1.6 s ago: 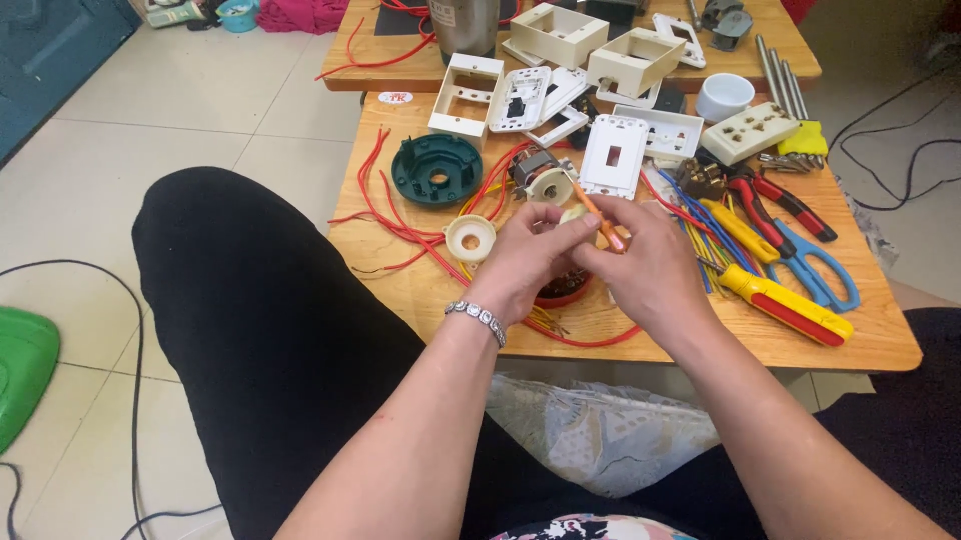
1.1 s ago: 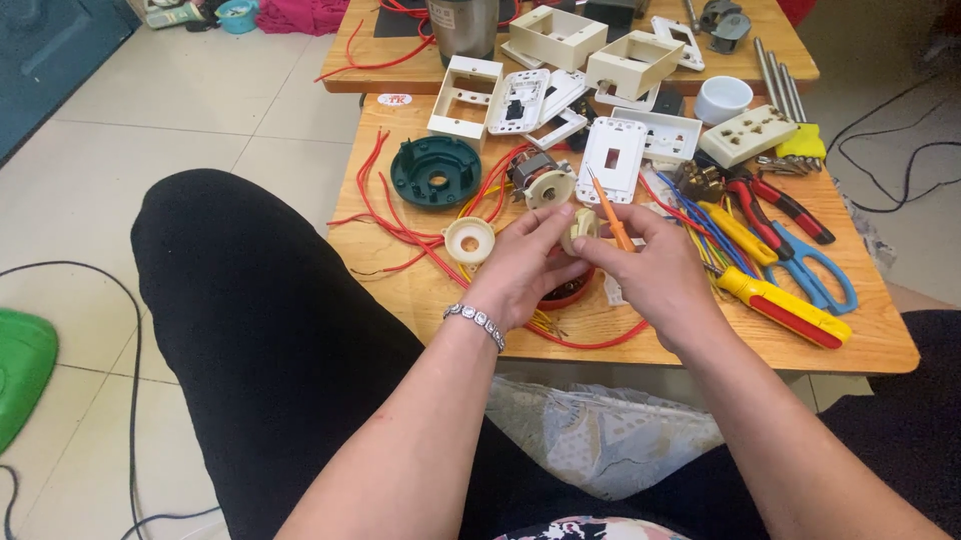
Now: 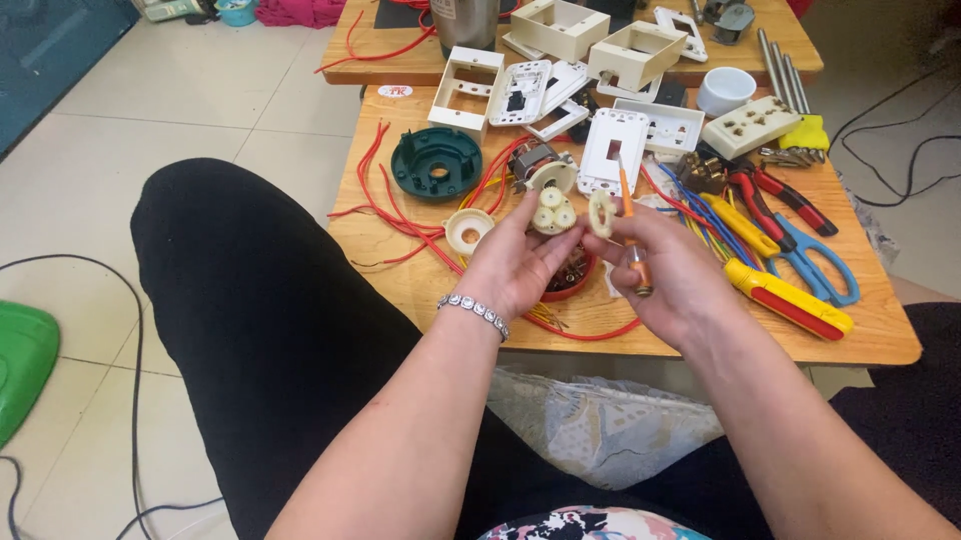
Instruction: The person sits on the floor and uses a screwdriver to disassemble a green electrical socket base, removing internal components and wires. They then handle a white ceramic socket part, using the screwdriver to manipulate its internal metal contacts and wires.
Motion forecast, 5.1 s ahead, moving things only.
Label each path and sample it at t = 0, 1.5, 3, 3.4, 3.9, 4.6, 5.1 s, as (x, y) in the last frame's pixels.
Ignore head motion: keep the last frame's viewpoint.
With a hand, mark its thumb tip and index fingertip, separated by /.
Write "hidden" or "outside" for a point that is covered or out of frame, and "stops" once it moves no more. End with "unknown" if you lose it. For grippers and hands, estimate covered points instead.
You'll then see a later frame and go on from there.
small orange screwdriver: (632, 233) (610, 224) (612, 219) (601, 214) (589, 223) (587, 226) (617, 255)
cream gear carrier with gears: (601, 213) (567, 215) (572, 214) (568, 225) (557, 243) (556, 249) (575, 248)
cream plastic gear disc: (553, 213) (502, 238) hidden hidden hidden hidden hidden
small cream gear: hidden (556, 214) hidden hidden hidden hidden (565, 251)
left hand: (529, 188)/(544, 203) (516, 205)/(516, 192) (559, 213)/(556, 196) (561, 212)/(560, 196) (561, 229)/(560, 213) (553, 242)/(570, 222) (555, 231)/(575, 214)
right hand: (614, 221)/(605, 206) (587, 215)/(592, 223) (592, 217)/(592, 220) (583, 225)/(584, 225) (581, 233)/(577, 238) (578, 242)/(572, 246) (599, 235)/(592, 240)

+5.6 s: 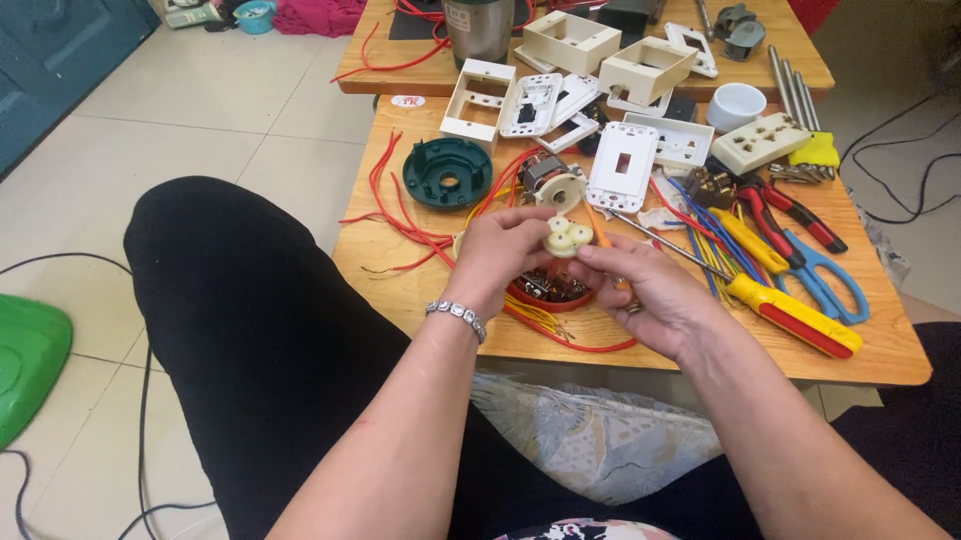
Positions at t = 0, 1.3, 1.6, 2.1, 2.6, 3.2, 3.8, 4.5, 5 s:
small orange screwdriver: (604, 240) (636, 233) (636, 231) (638, 235) (650, 233) (647, 233) (645, 234) (626, 238) (622, 240)
cream gear carrier with gears: (566, 239) (604, 238) (602, 235) (601, 235) (616, 229) (614, 232) (609, 230) (592, 238) (589, 240)
small cream gear: (557, 226) (590, 230) (589, 224) (558, 195) hidden hidden hidden hidden hidden
left hand: (549, 230)/(553, 210) (588, 244)/(589, 214) (584, 239)/(587, 208) (560, 201)/(557, 180) (544, 249)/(553, 243) (541, 269)/(552, 267) (522, 221)/(529, 241) (435, 257)/(440, 249) (454, 259)/(460, 246)
right hand: (576, 247)/(577, 243) (627, 248)/(613, 239) (623, 248)/(608, 236) (621, 252)/(608, 231) (631, 248)/(622, 227) (629, 247)/(621, 228) (627, 244)/(616, 226) (608, 251)/(599, 232) (605, 258)/(596, 233)

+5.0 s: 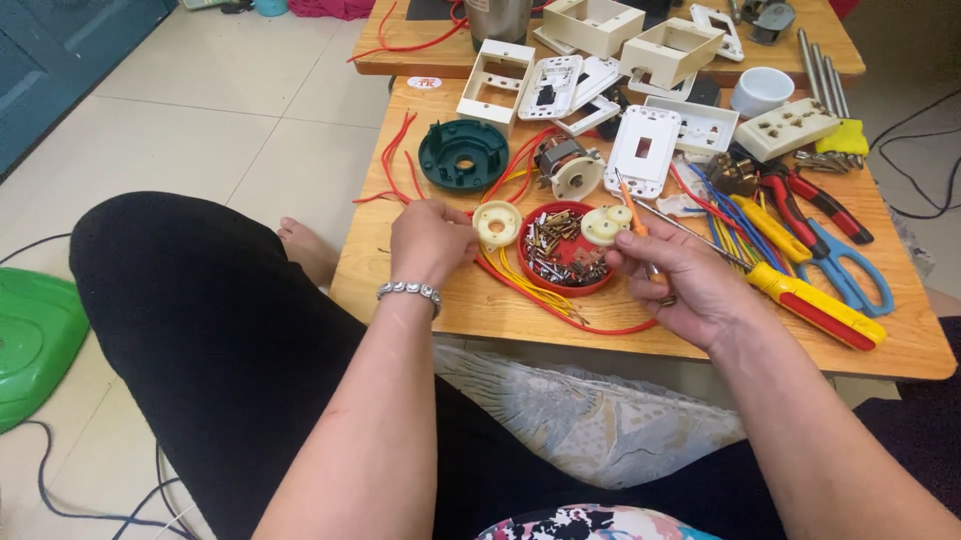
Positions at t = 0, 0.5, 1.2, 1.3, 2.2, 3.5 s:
small orange screwdriver: (638, 225) (635, 227) (630, 225) (630, 225) (631, 228) (621, 234)
left hand: (465, 243)/(472, 230) (447, 237)/(455, 230) (443, 255)/(437, 250) (449, 243)/(451, 237) (502, 222)/(497, 174) (586, 249)/(580, 212)
right hand: (620, 243)/(612, 217) (616, 242)/(607, 223) (611, 242)/(601, 221) (611, 242)/(603, 222) (610, 242)/(603, 223) (597, 246)/(595, 221)

